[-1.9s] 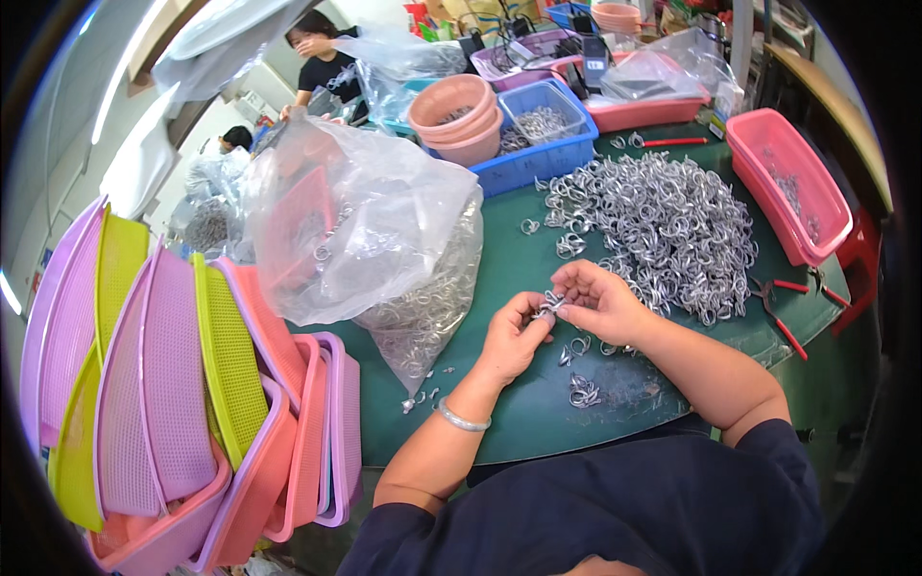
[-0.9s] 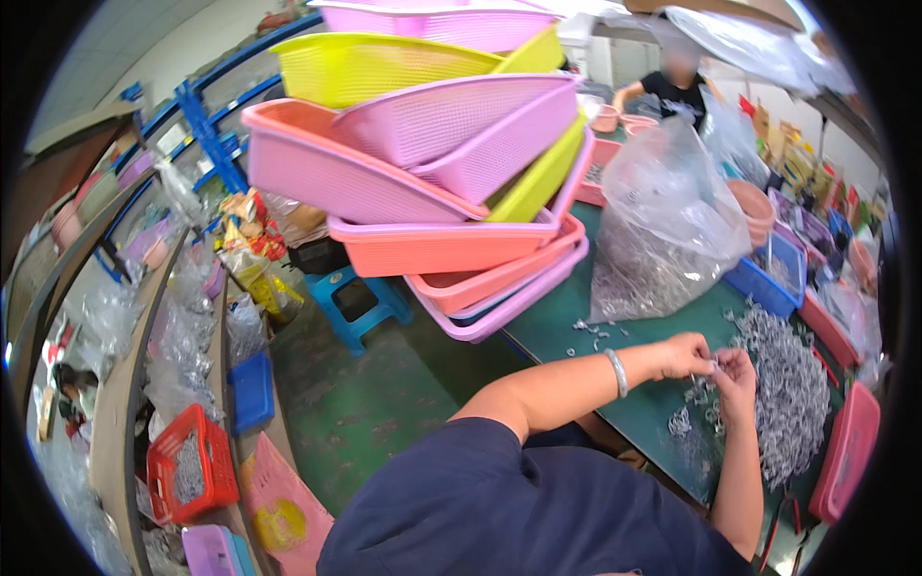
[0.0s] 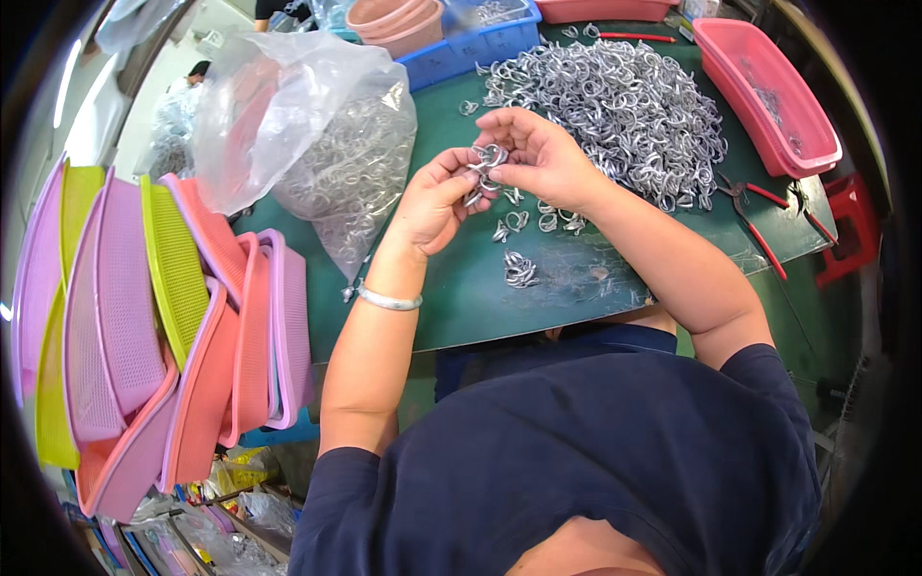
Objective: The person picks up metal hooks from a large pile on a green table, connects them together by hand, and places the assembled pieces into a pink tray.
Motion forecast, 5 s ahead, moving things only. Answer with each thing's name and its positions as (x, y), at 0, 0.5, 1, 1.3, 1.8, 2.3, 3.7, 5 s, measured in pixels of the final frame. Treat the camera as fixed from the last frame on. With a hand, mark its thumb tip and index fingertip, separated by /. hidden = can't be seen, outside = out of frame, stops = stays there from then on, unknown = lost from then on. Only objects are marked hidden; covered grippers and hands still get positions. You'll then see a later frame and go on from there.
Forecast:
left hand: (473, 172)/(479, 157) (471, 160)/(487, 156) (463, 163)/(485, 160) (464, 169)/(484, 160) (462, 165)/(478, 153) (456, 163)/(477, 149) (455, 162)/(474, 152) (461, 168)/(483, 157)
right hand: (493, 172)/(479, 126) (501, 167)/(482, 124) (500, 173)/(482, 130) (495, 176)/(479, 135) (500, 173)/(483, 133) (498, 165)/(483, 132) (502, 176)/(474, 145) (503, 169)/(480, 145)

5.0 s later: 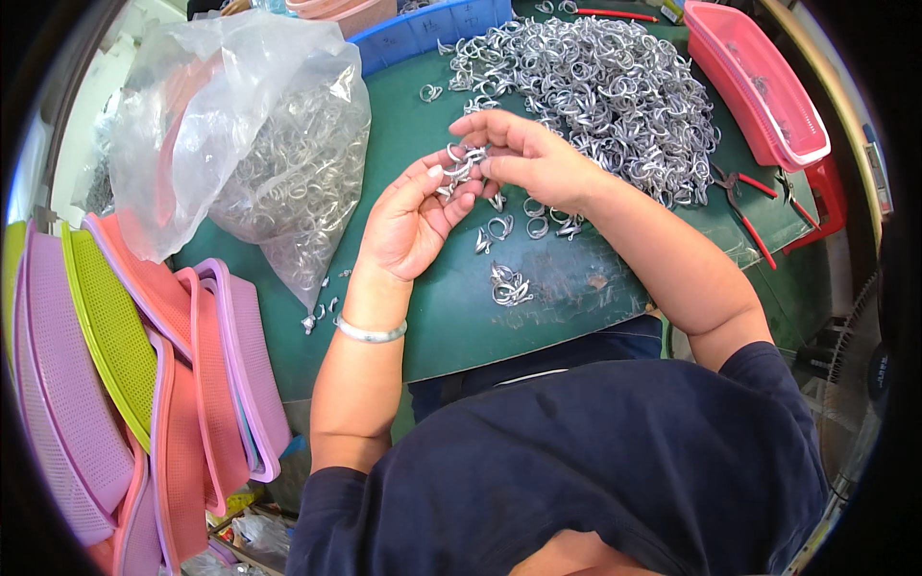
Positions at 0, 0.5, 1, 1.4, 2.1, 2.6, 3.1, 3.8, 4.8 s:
left hand: (434, 169)/(459, 153) (427, 169)/(453, 167) (425, 163)/(461, 173) (420, 162)/(459, 171) (419, 162)/(457, 165) (425, 171)/(448, 161) (417, 166)/(441, 167) (416, 147)/(468, 158) (248, 129)/(221, 99)
right hand: (484, 167)/(454, 139) (480, 176)/(454, 157) (479, 178)/(457, 168) (480, 164)/(463, 158) (475, 157)/(459, 157) (479, 154)/(461, 154) (480, 154)/(463, 158) (475, 186)/(444, 142) (506, 195)/(479, 178)

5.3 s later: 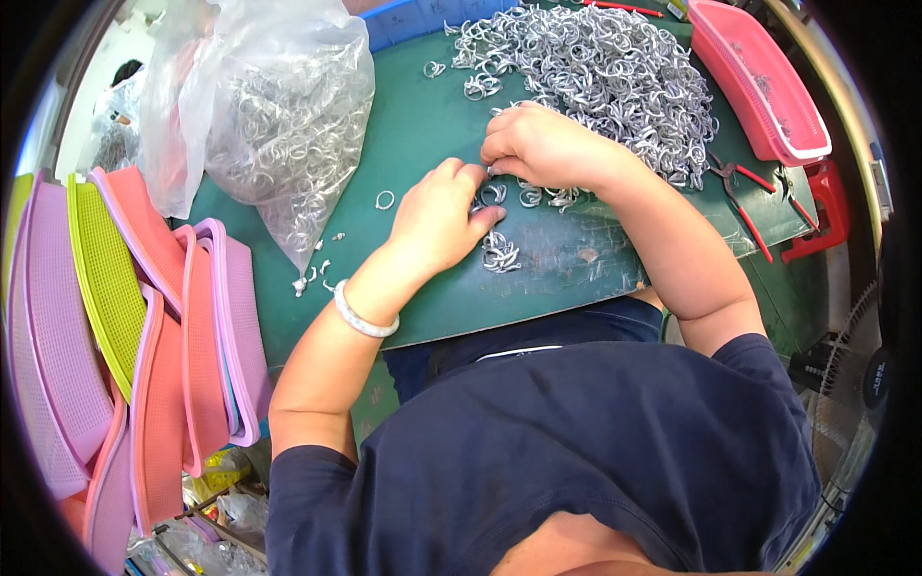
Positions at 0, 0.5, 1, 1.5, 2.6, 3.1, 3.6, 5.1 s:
few silver metal hooks: (490, 194) (457, 155) (448, 165) (447, 165) (442, 152) (442, 157) stops
left hand: (495, 213)/(479, 186) (463, 160)/(464, 152) (447, 153)/(458, 145) (446, 157)/(455, 140) (438, 151)/(452, 140) (427, 146)/(449, 156) (414, 146)/(447, 154) (440, 165)/(428, 111)
right hand: (499, 167)/(494, 159) (485, 125)/(476, 129) (480, 128)/(470, 131) (479, 125)/(466, 122) (494, 118)/(469, 111) (470, 170)/(445, 137) (465, 164)/(453, 139) (460, 172)/(455, 170)

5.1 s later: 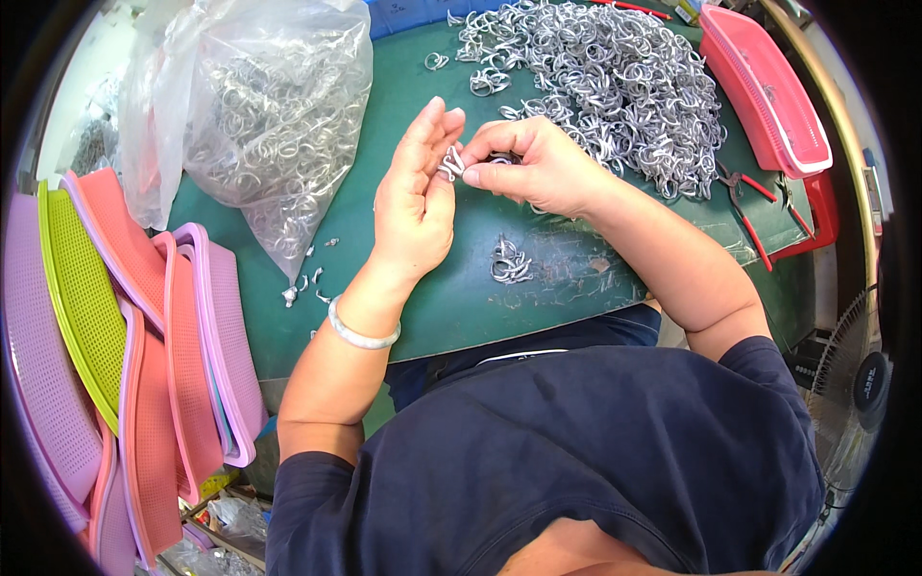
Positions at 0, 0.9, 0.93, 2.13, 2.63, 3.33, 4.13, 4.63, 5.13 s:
few silver metal hooks: (452, 164) (460, 146) (460, 146) (474, 157) (191, 91) hidden hidden hidden hidden
cluster of silver metal hooks: (510, 262) (510, 262) (510, 262) (510, 262) (510, 262) (510, 262) (513, 245) (470, 147) (464, 151)
left hand: (448, 166)/(438, 107) (452, 158)/(455, 145) (452, 158)/(456, 147) (450, 132)/(481, 125) (176, 54)/(194, 36) (175, 125)/(163, 79) (511, 265)/(511, 217) (457, 156)/(453, 141) (469, 173)/(447, 148)
right hand: (471, 174)/(464, 172) (478, 152)/(467, 152) (477, 152)/(467, 152) (478, 167)/(449, 125) (522, 263)/(478, 231) (536, 265)/(497, 233) (544, 224)/(521, 168) (522, 148)/(494, 116) (487, 125)/(461, 99)

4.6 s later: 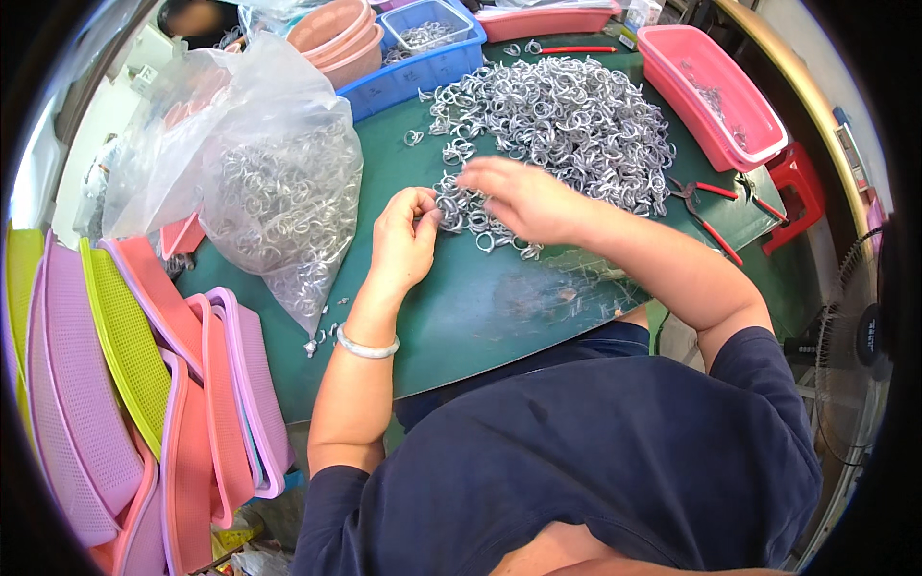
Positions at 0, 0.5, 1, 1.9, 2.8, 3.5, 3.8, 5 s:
cluster of silver metal hooks: (449, 210) (444, 214) (445, 200) (440, 205) (425, 212) (434, 204) stops
left hand: (439, 219)/(434, 207) (451, 232)/(430, 213) (444, 219)/(436, 199) (436, 217)/(423, 203) (431, 217)/(414, 199) (435, 219)/(422, 197) (437, 220)/(430, 190) (427, 213)/(445, 204)
right hand: (491, 206)/(464, 183) (460, 191)/(436, 171) (463, 199)/(448, 186) (460, 194)/(458, 189) (458, 218)/(444, 191) (466, 197)/(452, 182) (464, 196)/(445, 162) (462, 194)/(448, 182)

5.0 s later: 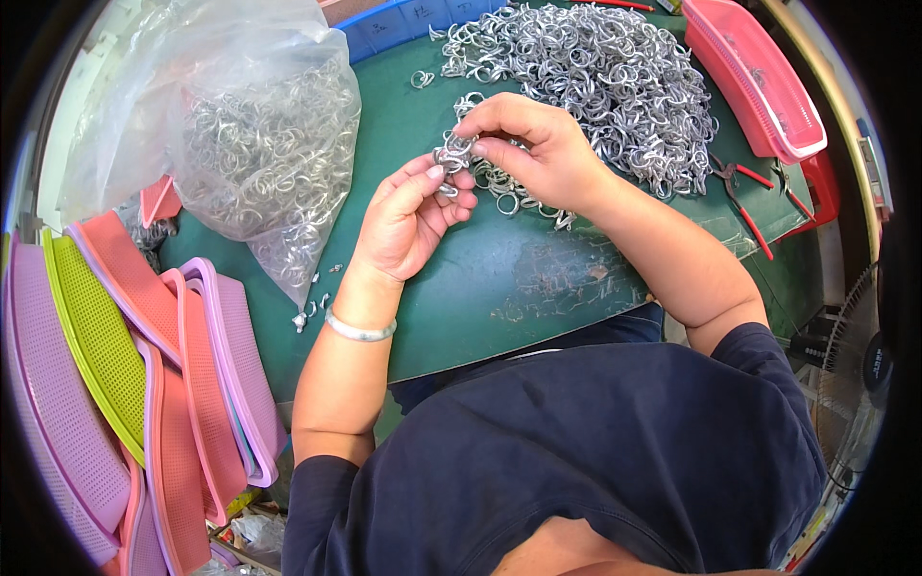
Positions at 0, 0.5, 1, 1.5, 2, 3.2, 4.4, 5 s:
left hand: (437, 167)/(458, 158) (453, 173)/(451, 145) (462, 180)/(449, 140) (460, 176)/(446, 141) (450, 175)/(439, 137) (436, 169)/(435, 137) (454, 182)/(420, 123) (444, 172)/(426, 126)

